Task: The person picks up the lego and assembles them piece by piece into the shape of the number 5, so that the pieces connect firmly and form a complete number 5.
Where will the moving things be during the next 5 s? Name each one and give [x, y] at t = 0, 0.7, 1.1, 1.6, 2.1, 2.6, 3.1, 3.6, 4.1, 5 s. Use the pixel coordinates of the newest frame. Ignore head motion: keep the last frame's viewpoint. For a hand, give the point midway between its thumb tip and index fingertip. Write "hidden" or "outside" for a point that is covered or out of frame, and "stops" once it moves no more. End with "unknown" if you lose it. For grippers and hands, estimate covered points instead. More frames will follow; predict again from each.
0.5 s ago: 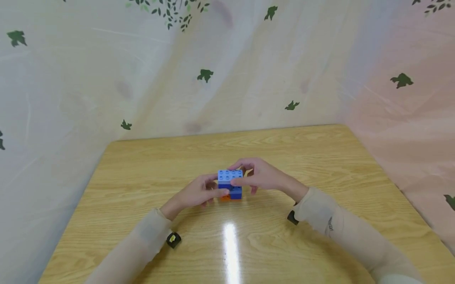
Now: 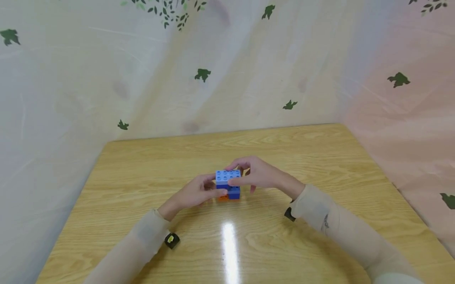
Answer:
blue and orange lego number 5 assembly: [228, 185] [228, 185] [228, 185] [228, 185] [228, 186] [228, 185] [227, 177] [226, 170] [227, 171] [227, 174]
left hand: [228, 185] [229, 185] [228, 185] [222, 181] [220, 185] [221, 186] [220, 179] [219, 168] [218, 167] [219, 172]
right hand: [228, 177] [228, 177] [228, 178] [234, 175] [238, 185] [237, 189] [235, 180] [235, 168] [234, 169] [233, 173]

